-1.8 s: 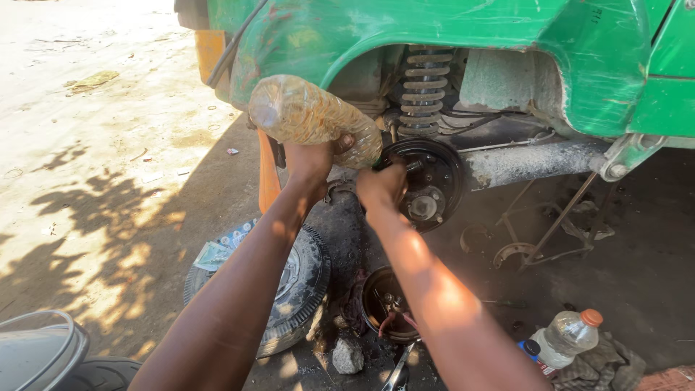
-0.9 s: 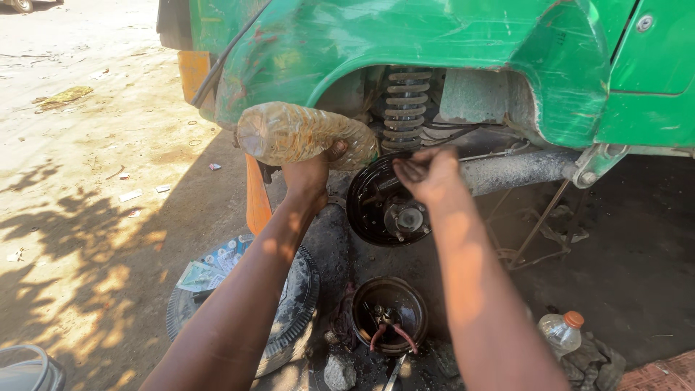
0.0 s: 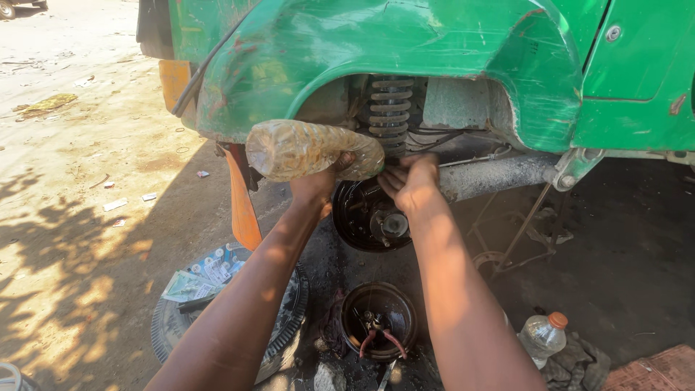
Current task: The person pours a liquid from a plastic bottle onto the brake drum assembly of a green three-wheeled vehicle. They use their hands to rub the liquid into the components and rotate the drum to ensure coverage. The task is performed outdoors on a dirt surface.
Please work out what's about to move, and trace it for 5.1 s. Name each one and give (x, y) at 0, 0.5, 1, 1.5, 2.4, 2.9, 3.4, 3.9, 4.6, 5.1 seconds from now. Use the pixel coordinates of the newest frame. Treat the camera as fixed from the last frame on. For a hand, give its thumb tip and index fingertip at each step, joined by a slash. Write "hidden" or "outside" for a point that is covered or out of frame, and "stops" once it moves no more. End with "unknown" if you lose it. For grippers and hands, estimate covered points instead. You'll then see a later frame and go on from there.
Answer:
dirty plastic bottle with green cap: (317, 151) (316, 143) (323, 140) (320, 139) (489, 127) (488, 133) (495, 148) (497, 157) (513, 156) (500, 155)
left hand: (352, 156)/(338, 142) (350, 151)/(336, 138) (358, 147)/(342, 132) (355, 145)/(339, 133) (428, 180)/(409, 108) (431, 194)/(409, 123) (419, 192)/(431, 159) (426, 190)/(440, 149) (462, 186)/(464, 166) (453, 176)/(447, 154)
right hand: (411, 161)/(401, 160) (452, 151)/(411, 162) (444, 162)/(399, 165) (436, 155)/(410, 167) (490, 119)/(485, 111) (496, 133)/(483, 117) (530, 133)/(510, 102) (507, 123)/(517, 114) (509, 145)/(527, 120) (508, 135)/(528, 115)

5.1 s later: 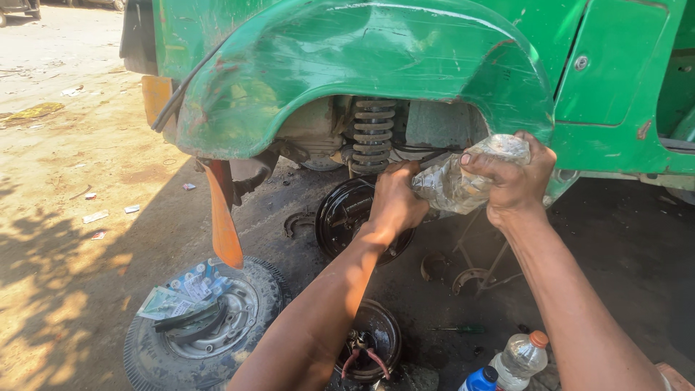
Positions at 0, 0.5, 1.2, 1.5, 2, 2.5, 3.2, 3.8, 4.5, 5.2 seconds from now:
dirty plastic bottle with green cap: (467, 176) (468, 170) (464, 166) (456, 169) (463, 174) (461, 178) (448, 159) (441, 158) (441, 165) (449, 163)
left hand: (426, 194)/(421, 173) (396, 212)/(375, 165) (378, 230)/(352, 188) (372, 229)/(365, 188) (371, 216)/(368, 191) (338, 211)/(350, 199) (407, 217)/(392, 170) (398, 218)/(396, 182) (365, 254)/(367, 214) (375, 242)/(367, 214)
right hand: (473, 157)/(493, 139) (491, 141)/(523, 127) (491, 136)/(530, 119) (483, 136)/(524, 124) (495, 135)/(517, 127) (494, 136)/(499, 136) (475, 110)/(484, 108) (436, 150)/(437, 139) (442, 145)/(448, 136) (452, 146)/(457, 134)

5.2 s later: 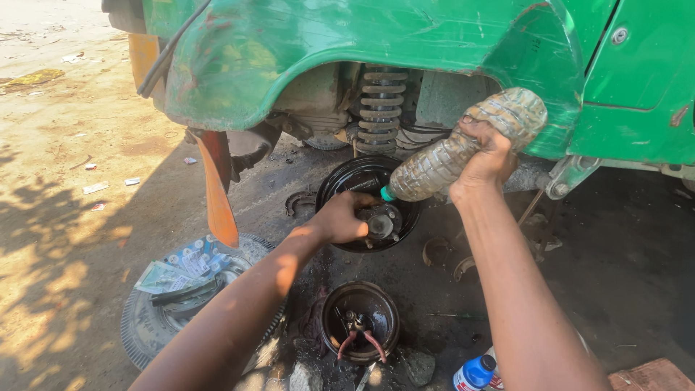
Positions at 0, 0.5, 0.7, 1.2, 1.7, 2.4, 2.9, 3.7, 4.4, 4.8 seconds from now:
dirty plastic bottle with green cap: (467, 147) (477, 144) (474, 141) (470, 142) (467, 144) (469, 146) (466, 148) (473, 145) (492, 149) (497, 144)
left hand: (382, 229)/(375, 200) (384, 227)/(376, 201) (370, 234)/(372, 203) (372, 196)/(374, 207) (364, 203)/(358, 212) (347, 235)/(365, 201) (346, 228)/(365, 206) (341, 237)/(364, 199) (347, 232)/(378, 193) (352, 220)/(382, 190)
right hand: (471, 128)/(477, 115) (483, 121)/(492, 108) (480, 117)/(488, 106) (475, 119)/(481, 105) (474, 122)/(483, 106) (478, 123)/(486, 111) (477, 123)/(482, 111) (481, 126)/(494, 111) (493, 131)/(504, 118) (502, 123)/(512, 112)

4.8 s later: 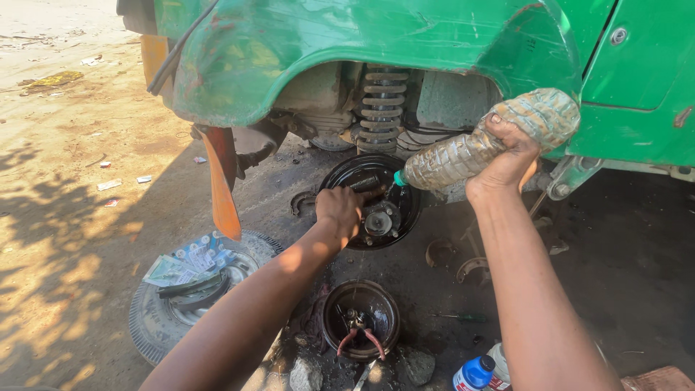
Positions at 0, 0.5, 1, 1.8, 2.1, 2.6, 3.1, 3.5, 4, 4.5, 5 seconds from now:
left hand: (349, 216)/(379, 188) (362, 224)/(363, 210) (370, 213)/(375, 195) (362, 180)/(387, 176) (364, 184)/(395, 180) (367, 194)/(378, 172) (397, 193)/(391, 175) (409, 208)/(401, 197) (409, 217)/(401, 212) (408, 217)/(394, 194) (407, 222)/(397, 211)
right hand: (495, 122)/(505, 111) (502, 117)/(515, 106) (496, 115)/(508, 104) (509, 113)/(513, 107) (505, 111)/(511, 105) (497, 112)/(512, 103) (499, 114)/(516, 103) stops

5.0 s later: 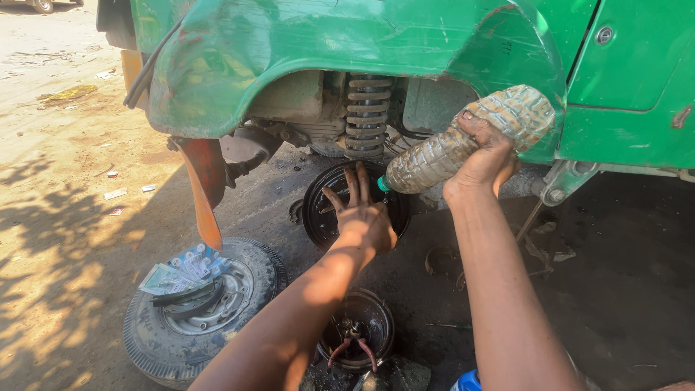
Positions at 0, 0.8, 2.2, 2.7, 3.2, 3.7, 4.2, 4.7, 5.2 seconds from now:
left hand: (387, 229)/(378, 218) (416, 263)/(398, 221) (427, 261)/(403, 204) (446, 225)/(406, 194) (375, 276)/(393, 241) (386, 269)/(387, 233) (419, 271)/(386, 223) (430, 264)/(389, 221) (436, 253)/(387, 215)
right hand: (469, 118)/(485, 109) (463, 121)/(477, 108) (464, 124)/(479, 110) (463, 133)/(478, 117) (462, 134)/(478, 119) (461, 135)/(478, 121) (464, 133)/(482, 118) (466, 133)/(480, 123) (463, 135)/(476, 125)

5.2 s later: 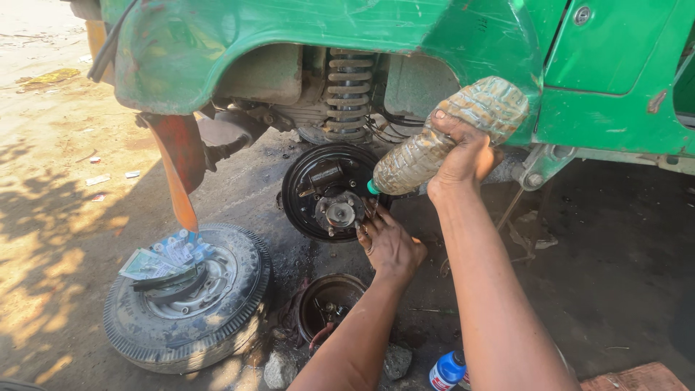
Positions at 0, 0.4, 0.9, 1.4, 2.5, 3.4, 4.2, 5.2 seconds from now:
dirty plastic bottle with green cap: (451, 138) (450, 138) (441, 143) (439, 145) (447, 139) (426, 153) (406, 139) (392, 134)
left hand: (418, 241)/(370, 202) (417, 231)/(364, 200) (411, 246)/(374, 213) (390, 265)/(374, 223) (377, 263)/(385, 216) (343, 267)/(343, 228) (336, 252)/(349, 230) (320, 272)/(348, 236)
right hand: (441, 118)/(454, 109) (441, 119)/(451, 110) (433, 125)/(445, 116) (436, 124)/(448, 116) (439, 119)/(458, 110) (422, 133)/(435, 124) (400, 119)/(416, 106) (394, 104)/(401, 98)

